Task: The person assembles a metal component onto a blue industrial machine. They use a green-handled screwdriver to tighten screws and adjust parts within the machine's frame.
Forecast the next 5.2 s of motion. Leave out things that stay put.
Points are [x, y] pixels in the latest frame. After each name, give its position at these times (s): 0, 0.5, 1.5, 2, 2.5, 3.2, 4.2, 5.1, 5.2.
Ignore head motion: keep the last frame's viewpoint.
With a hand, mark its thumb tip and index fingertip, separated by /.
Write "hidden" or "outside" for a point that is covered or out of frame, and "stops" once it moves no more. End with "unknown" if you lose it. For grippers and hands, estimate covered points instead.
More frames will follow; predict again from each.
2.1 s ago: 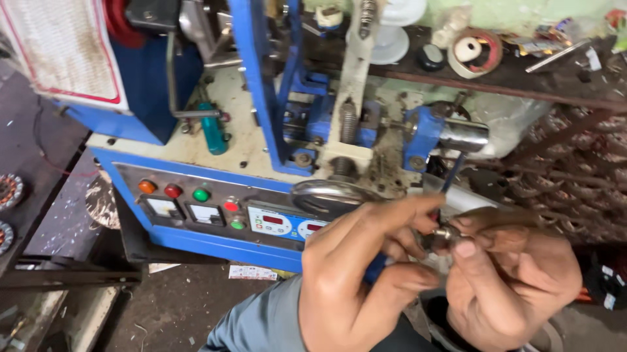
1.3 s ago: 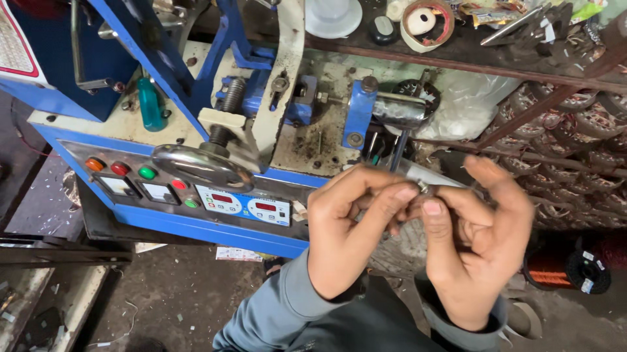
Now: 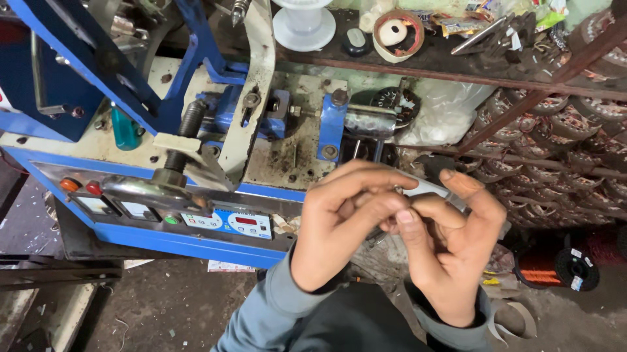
left hand: [397, 202]/[403, 189] [415, 200]/[422, 180] [313, 258]/[306, 245] [137, 265]/[114, 255] outside [100, 20]/outside [88, 18]/outside [93, 21]/outside [94, 23]/outside
right hand: [403, 219]/[449, 184] [416, 213]/[455, 178] [417, 63]/[442, 20] [250, 283]/[224, 260] [269, 228]/[251, 181] outside outside outside outside

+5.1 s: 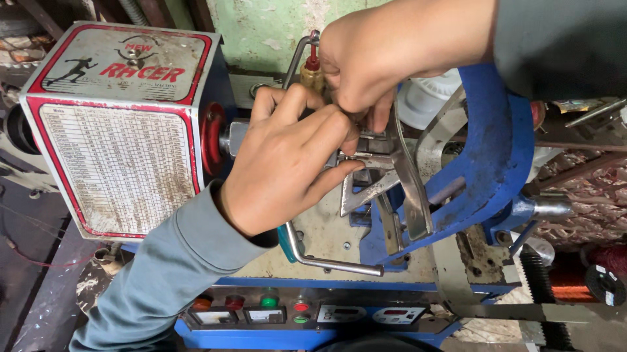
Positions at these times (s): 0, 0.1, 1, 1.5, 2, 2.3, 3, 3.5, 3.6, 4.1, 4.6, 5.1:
left hand: [353, 171]/[346, 143] [353, 173]/[345, 143] [360, 169]/[367, 123] [367, 162]/[379, 114] [374, 164]/[371, 116] [373, 165]/[372, 110] [364, 166]/[372, 122] [386, 115]/[362, 106] [375, 117]/[355, 99] [360, 110]/[349, 96] [361, 122]/[342, 99] [315, 115]/[344, 116]
right hand: [362, 114]/[360, 113] [361, 115]/[361, 113] [370, 69]/[374, 58] [489, 53]/[498, 38] [420, 152]/[427, 113] [433, 146]/[420, 110] [376, 159]/[412, 104] [372, 152]/[416, 107] [372, 154]/[412, 112] [375, 153]/[423, 109] [368, 163]/[418, 119] [369, 164]/[432, 108]

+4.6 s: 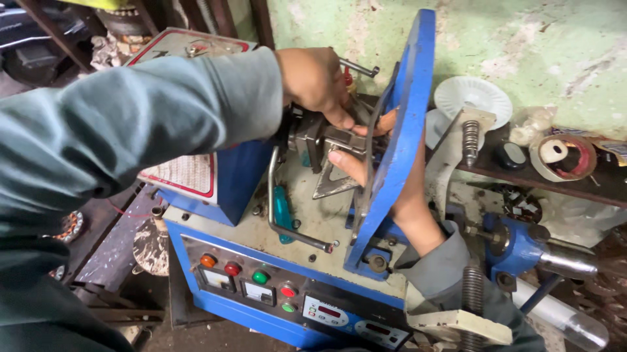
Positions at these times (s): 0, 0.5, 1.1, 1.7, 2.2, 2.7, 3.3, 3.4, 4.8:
green-handled screwdriver: [281, 206] [281, 206] [281, 206] [281, 206] [281, 206] [281, 206] [281, 206] [281, 206] [323, 206]
left hand: [344, 127]/[339, 109] [315, 118]/[339, 123] [327, 118]/[319, 90] [333, 101]/[326, 76] [336, 100]/[327, 81] [332, 123]/[347, 102] [322, 141]/[330, 106] [324, 143]/[329, 107] [314, 148]/[339, 120]
right hand: [333, 156]/[378, 127] [331, 155]/[392, 121] [345, 146]/[396, 122] [348, 148]/[399, 123] [342, 149]/[394, 123] [338, 149]/[382, 117] [499, 248]/[529, 207] [455, 264]/[493, 232] [316, 246]/[308, 217]

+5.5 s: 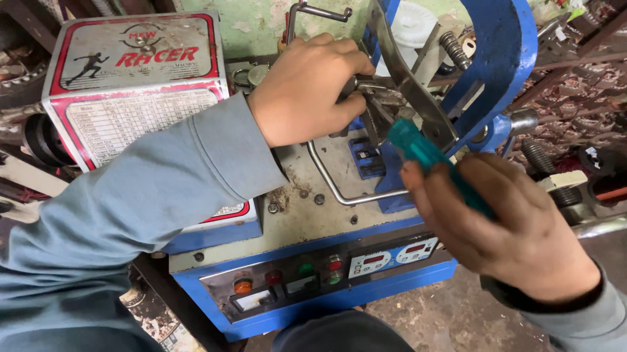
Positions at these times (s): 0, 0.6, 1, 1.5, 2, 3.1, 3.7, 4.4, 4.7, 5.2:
green-handled screwdriver: [413, 145] [422, 150] [420, 142] [420, 148] [427, 153] [392, 157] [392, 160] [379, 179] [376, 182] [374, 189]
left hand: [358, 99]/[363, 75] [360, 102]/[363, 77] [360, 100]/[365, 75] [357, 95]/[365, 72] [358, 96]/[366, 74] [354, 104]/[368, 75] [363, 44]/[367, 53] [366, 62]/[376, 63] [363, 68]/[378, 63] [365, 70]/[379, 65]
right hand: [433, 195]/[410, 168] [444, 198]/[414, 174] [429, 180]/[441, 133] [424, 168]/[452, 145] [439, 173]/[475, 163] [396, 191]/[412, 157] [398, 183]/[417, 157] [381, 195]/[401, 173] [380, 195]/[400, 177] [374, 202]/[395, 190]

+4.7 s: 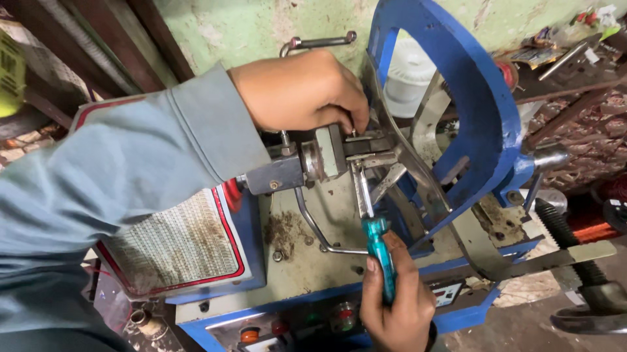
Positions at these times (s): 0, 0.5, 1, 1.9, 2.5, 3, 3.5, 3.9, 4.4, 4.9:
right hand: [374, 257]/[394, 239] [372, 261]/[393, 248] [373, 260]/[393, 247] [372, 261]/[391, 251] [371, 261]/[390, 248] stops

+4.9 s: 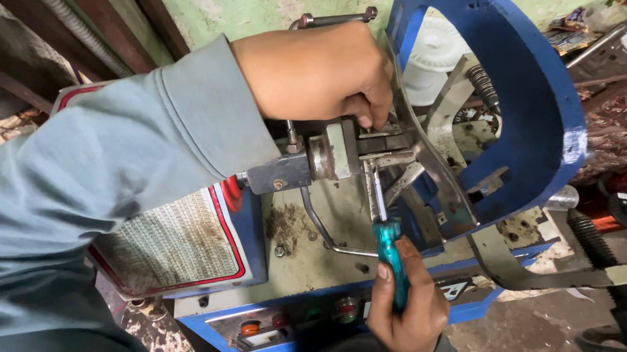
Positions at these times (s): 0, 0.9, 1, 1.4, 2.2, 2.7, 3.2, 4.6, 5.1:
left hand: [363, 125]/[378, 119] [354, 119]/[369, 116] [356, 124]/[366, 116] [362, 123]/[370, 114] [361, 126]/[373, 112] [363, 125]/[371, 112] [364, 120]/[382, 111] [321, 263]/[336, 223] [357, 169]/[369, 130]
right hand: [386, 262]/[408, 246] [388, 262]/[407, 250] [388, 262]/[408, 250] [387, 262]/[408, 249] [387, 259]/[407, 248] [388, 260]/[406, 253] [386, 260]/[406, 247] [391, 270]/[409, 245] [398, 265]/[414, 240]

